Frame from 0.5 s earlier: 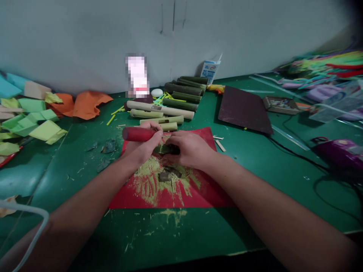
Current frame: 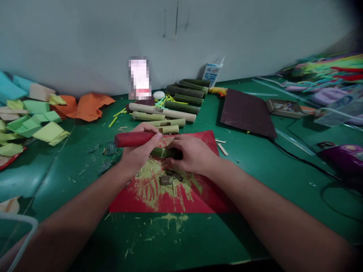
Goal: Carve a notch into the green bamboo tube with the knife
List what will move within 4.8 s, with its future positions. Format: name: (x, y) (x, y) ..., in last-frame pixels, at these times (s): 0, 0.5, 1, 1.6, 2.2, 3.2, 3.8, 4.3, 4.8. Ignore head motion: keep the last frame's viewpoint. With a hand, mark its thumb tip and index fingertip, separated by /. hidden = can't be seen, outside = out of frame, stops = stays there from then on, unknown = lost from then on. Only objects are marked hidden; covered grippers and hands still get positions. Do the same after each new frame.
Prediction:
red-handled carving knife: (139, 139) (142, 144) (145, 149) (145, 151) (142, 157) (142, 157) (141, 157) (140, 157) (138, 151)
left hand: (160, 133)/(157, 135) (160, 138)/(160, 144) (165, 147)/(165, 147) (162, 150)/(165, 154) (155, 165)/(162, 156) (158, 161)/(162, 155) (156, 156)/(159, 152) (156, 158)/(158, 152) (156, 151)/(155, 151)

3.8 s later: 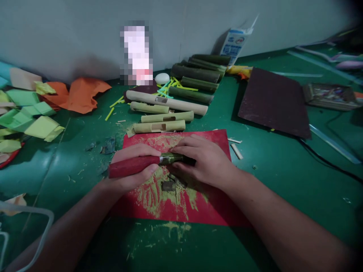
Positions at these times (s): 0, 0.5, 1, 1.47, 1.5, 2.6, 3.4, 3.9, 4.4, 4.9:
red-handled carving knife: (138, 165) (137, 165) (135, 158) (137, 163) (137, 163) (136, 156) (138, 156) (137, 158) (141, 162) (137, 160)
left hand: (156, 164)/(159, 159) (157, 167)/(158, 158) (157, 159)/(156, 156) (157, 170)/(158, 160) (157, 172)/(159, 161) (157, 162)/(157, 153) (159, 159)/(158, 151) (159, 162)/(160, 155) (163, 168)/(165, 159) (160, 167)/(162, 159)

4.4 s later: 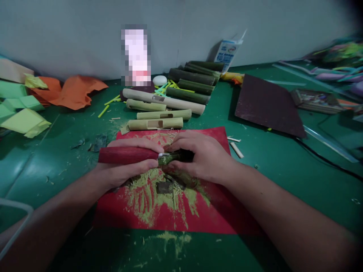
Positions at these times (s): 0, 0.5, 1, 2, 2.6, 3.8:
red-handled carving knife: (133, 156) (129, 153) (132, 150) (132, 153) (129, 154) (135, 140)
left hand: (159, 162)/(161, 154) (156, 162)/(158, 154) (159, 158)/(160, 150) (158, 148)/(159, 147) (159, 149)/(159, 157) (160, 146)/(156, 155)
right hand: (169, 164)/(165, 153) (168, 164)/(164, 153) (168, 164)/(166, 155) (168, 158)/(171, 157) (167, 164)/(169, 159) (165, 161)/(167, 160)

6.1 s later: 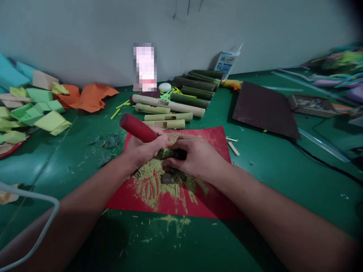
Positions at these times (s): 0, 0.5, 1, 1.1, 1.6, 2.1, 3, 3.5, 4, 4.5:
red-handled carving knife: (142, 131) (148, 136) (145, 133) (146, 135) (150, 138) (142, 132) (149, 134) (182, 146) (224, 118) (208, 126)
green bamboo tube: (170, 154) (170, 153) (171, 153) (172, 153) (172, 154) (169, 154) (173, 140) (168, 152) (176, 143) (177, 153)
left hand: (168, 137)/(162, 146) (171, 143)/(166, 148) (169, 142)/(163, 150) (169, 143)/(163, 150) (172, 145)/(166, 149) (167, 131)/(161, 140) (166, 130)/(162, 120) (165, 146)/(170, 134) (166, 144)/(166, 139) (165, 155)/(169, 149)

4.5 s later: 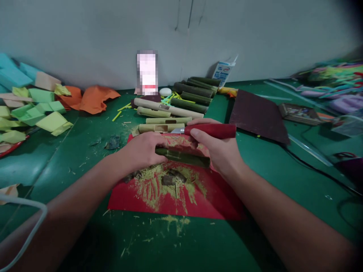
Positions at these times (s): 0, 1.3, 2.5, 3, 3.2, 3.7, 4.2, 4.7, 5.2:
red-handled carving knife: (207, 131) (215, 126) (218, 132) (212, 133) (212, 133) (206, 131) (204, 130) (198, 130) (200, 122)
green bamboo tube: (177, 156) (162, 165) (177, 153) (177, 154) (177, 154) (176, 154) (175, 152) stops
left hand: (165, 158)/(169, 151) (182, 139)/(185, 130) (171, 158)/(179, 153) (173, 158)/(175, 155) (174, 157)/(176, 153) (177, 158)/(179, 150) (178, 157)/(181, 149) (179, 157)/(179, 148) (179, 157)/(179, 146)
right hand: (189, 129)/(191, 125) (195, 125)/(202, 113) (188, 129)/(193, 136) (186, 134)/(190, 140) (185, 134)/(189, 140) (185, 132)/(193, 140) (185, 132)/(192, 138) (179, 129)/(191, 140) (183, 132)/(189, 136)

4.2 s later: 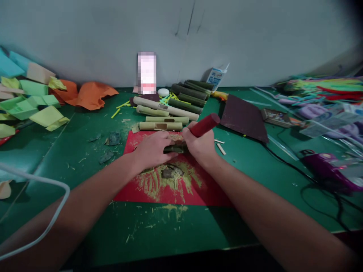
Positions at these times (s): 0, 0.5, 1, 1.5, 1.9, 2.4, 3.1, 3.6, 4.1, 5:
red-handled carving knife: (201, 128) (196, 128) (197, 121) (198, 122) (200, 121) (189, 124) (196, 121) (197, 123) (199, 120) (200, 123)
left hand: (176, 153)/(178, 146) (177, 153)/(177, 145) (177, 153)/(177, 143) (177, 150)/(177, 145) (177, 152)/(179, 145) (176, 150)/(176, 146) (176, 150)/(174, 145) (176, 148)/(173, 146) stops
right hand: (184, 130)/(190, 135) (179, 127)/(189, 137) (181, 130)/(187, 134) (181, 131)/(188, 136) (182, 130)/(187, 134) (176, 132)/(183, 136) (182, 129)/(186, 134) stops

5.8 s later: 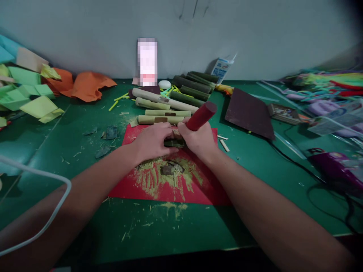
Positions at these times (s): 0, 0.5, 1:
red-handled carving knife: (199, 120) (207, 114) (204, 119)

